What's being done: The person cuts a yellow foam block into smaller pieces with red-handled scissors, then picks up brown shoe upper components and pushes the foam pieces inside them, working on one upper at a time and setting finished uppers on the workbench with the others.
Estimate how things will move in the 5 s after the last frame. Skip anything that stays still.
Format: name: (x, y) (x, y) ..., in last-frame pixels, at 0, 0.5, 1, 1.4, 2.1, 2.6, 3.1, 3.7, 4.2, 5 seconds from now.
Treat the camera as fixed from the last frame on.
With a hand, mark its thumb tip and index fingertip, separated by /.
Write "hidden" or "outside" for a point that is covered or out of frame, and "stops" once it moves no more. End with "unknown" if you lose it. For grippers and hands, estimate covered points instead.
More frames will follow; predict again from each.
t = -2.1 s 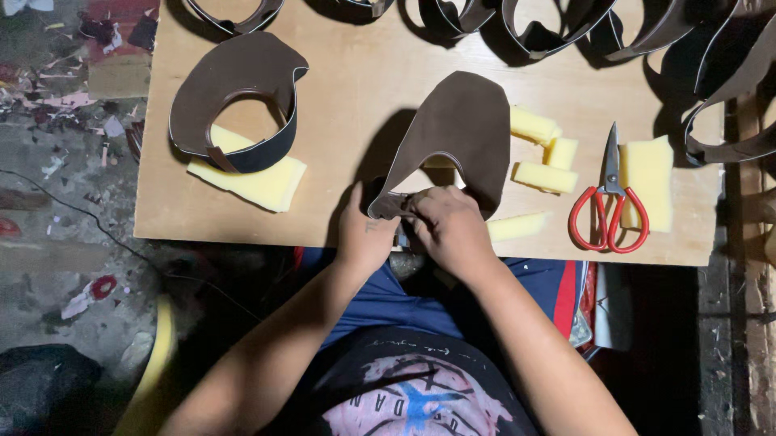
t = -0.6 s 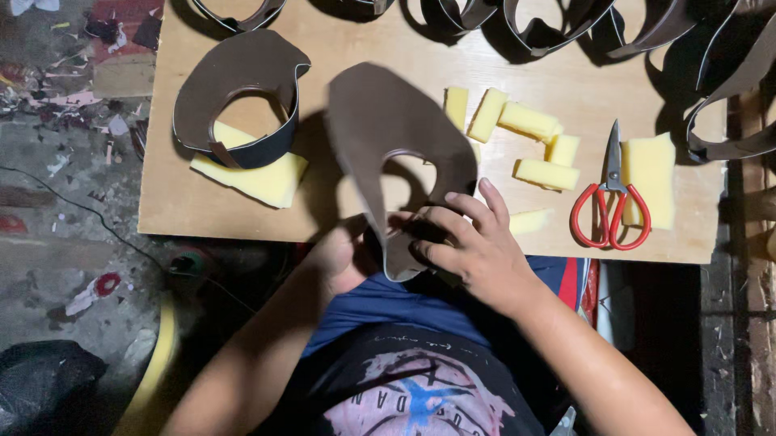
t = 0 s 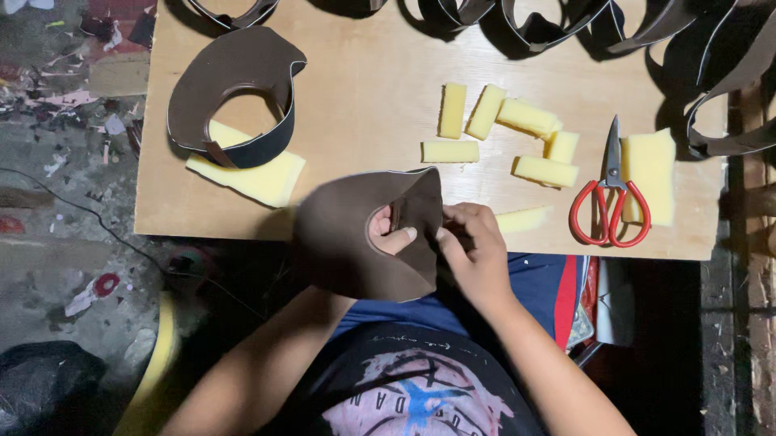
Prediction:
brown shoe upper: (361, 228) (370, 211) (351, 250) (364, 232) (379, 228) (390, 230) (392, 250) (392, 223) (386, 220) (402, 256)
left hand: (409, 234)/(423, 199) (412, 229)/(414, 201) (411, 233)/(417, 202) (415, 234)/(420, 198) (415, 233)/(416, 184) (413, 232)/(416, 179) (412, 232)/(414, 207) (409, 236)/(413, 181) (411, 235)/(409, 170) (417, 230)/(421, 222)
right hand: (444, 235)/(448, 212) (422, 231)/(425, 212) (410, 233)/(419, 223) (419, 223)/(437, 233) (418, 217)/(422, 209) (423, 216)/(445, 208) (427, 212)/(442, 216) (425, 200)/(425, 200) (451, 200)/(444, 200) (424, 221)/(448, 206)

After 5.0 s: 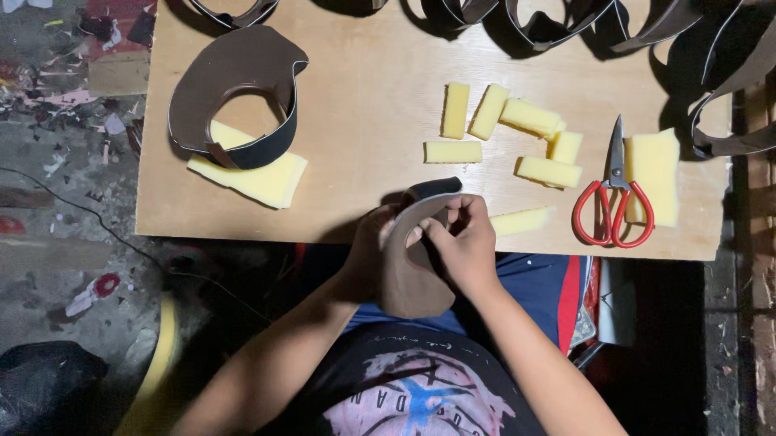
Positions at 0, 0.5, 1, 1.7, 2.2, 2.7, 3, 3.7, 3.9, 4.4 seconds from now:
brown shoe upper: (405, 257) (390, 234) (381, 239) (385, 296) (376, 295) (373, 291) (372, 291) (370, 294) (374, 298) (388, 241)
left hand: (420, 231)/(425, 223) (413, 230)/(421, 200) (418, 240)/(424, 209) (402, 218)/(399, 205) (408, 214)/(403, 203) (409, 214)/(407, 201) (404, 211)/(403, 198) (408, 219)/(408, 207) (414, 222)/(410, 212) (421, 235)/(428, 215)
right hand: (427, 222)/(451, 207) (423, 221)/(419, 218) (429, 214)/(428, 216) (438, 237)/(451, 227) (424, 248)/(438, 236) (414, 250)/(420, 229) (414, 248)/(416, 234) (420, 238)/(431, 226) (425, 240)/(427, 228) (434, 238)/(430, 230)

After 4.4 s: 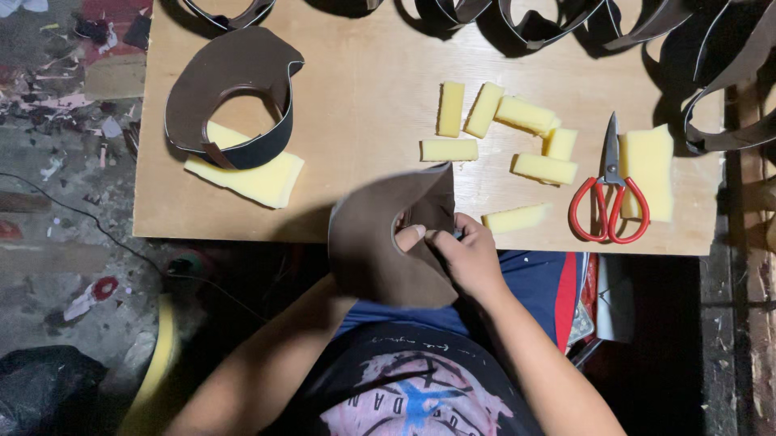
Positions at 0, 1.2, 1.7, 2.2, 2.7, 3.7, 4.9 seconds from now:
brown shoe upper: (386, 240) (360, 217) (377, 192) (376, 179) (383, 183) (577, 184) (395, 330)
left hand: (417, 233)/(424, 213) (408, 235)/(408, 207) (333, 214)/(321, 202) (453, 205)/(451, 207) (462, 214)/(460, 217) (429, 303)/(441, 296) (390, 239)/(402, 231)
right hand: (431, 236)/(427, 228) (447, 231)/(439, 221) (471, 223)/(472, 211) (459, 219)/(470, 201) (473, 214)/(478, 196) (490, 225)/(504, 197) (434, 258)/(448, 252)

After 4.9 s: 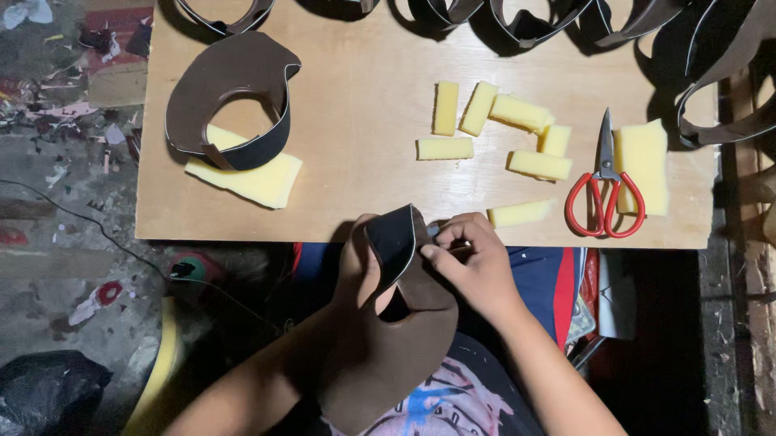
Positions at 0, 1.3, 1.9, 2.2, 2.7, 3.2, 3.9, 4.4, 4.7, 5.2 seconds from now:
brown shoe upper: (394, 325) (378, 303) (387, 310) (389, 312) (385, 303) (370, 292) (558, 133) (520, 159) (536, 176) (531, 194)
left hand: (388, 235)/(399, 227) (407, 261)/(409, 245) (388, 238)/(399, 217) (399, 241)/(402, 219) (418, 272)/(412, 231) (427, 269)/(434, 246) (448, 247)/(441, 208) (443, 199)/(445, 191) (440, 212)/(440, 192) (427, 215)/(421, 173)
right hand: (431, 253)/(446, 247) (444, 239)/(451, 242) (422, 258)/(431, 238) (416, 256)/(447, 225) (426, 247)/(433, 248) (432, 253)/(433, 242) (478, 208)/(479, 216) (458, 205)/(463, 196) (467, 213)/(458, 206) (479, 200)/(461, 210)

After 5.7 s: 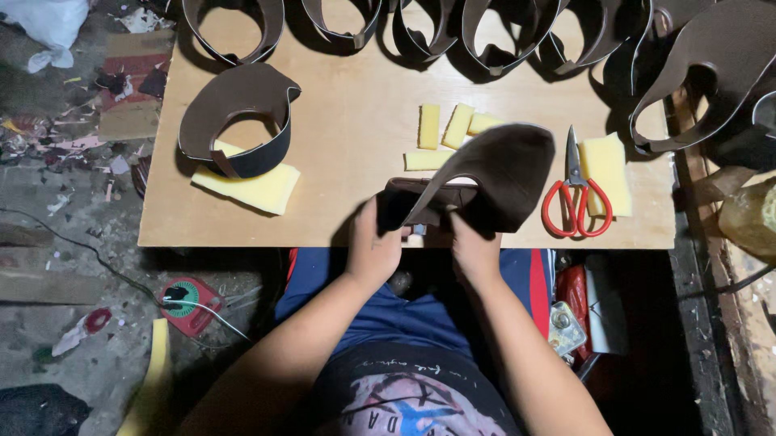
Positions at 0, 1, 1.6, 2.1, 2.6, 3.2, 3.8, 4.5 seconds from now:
brown shoe upper: (479, 177) (429, 314) (399, 334) (385, 335) (382, 331) (383, 326) (375, 324) (366, 299)
left hand: (401, 211)/(405, 191) (409, 257)/(416, 236) (400, 249)/(407, 244) (404, 248)/(402, 235) (402, 249)/(394, 249) (390, 243)/(396, 237) (387, 239)/(396, 240) (417, 272)/(426, 265)
right hand: (450, 208)/(451, 202) (429, 241)/(439, 226) (419, 255)/(420, 253) (421, 265)/(424, 258) (418, 261)/(427, 244) (416, 267)/(424, 257) (407, 272)/(417, 261) (428, 260)/(430, 258)

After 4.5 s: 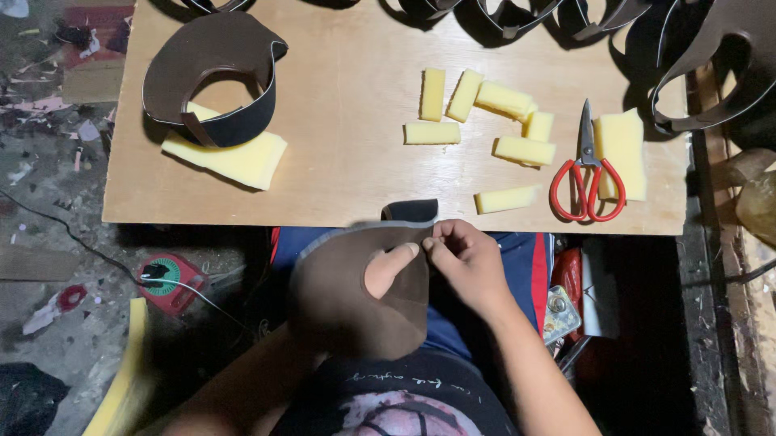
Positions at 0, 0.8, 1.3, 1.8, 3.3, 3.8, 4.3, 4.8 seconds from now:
brown shoe upper: (360, 283) (397, 309) (393, 314) (427, 215) (544, 132) (530, 148) (478, 192) (401, 291)
left hand: (417, 256)/(427, 249) (399, 232)/(401, 219) (394, 235)/(395, 219) (415, 234)/(424, 213) (430, 170)/(414, 128) (406, 178)/(399, 137) (404, 223)/(407, 169) (385, 217)/(401, 189)
right hand: (429, 243)/(431, 241) (422, 252)/(441, 239) (422, 248)/(429, 235) (469, 209)/(469, 208) (451, 198)/(450, 169) (444, 179)/(442, 173) (452, 171)/(457, 171) (416, 204)/(417, 199)

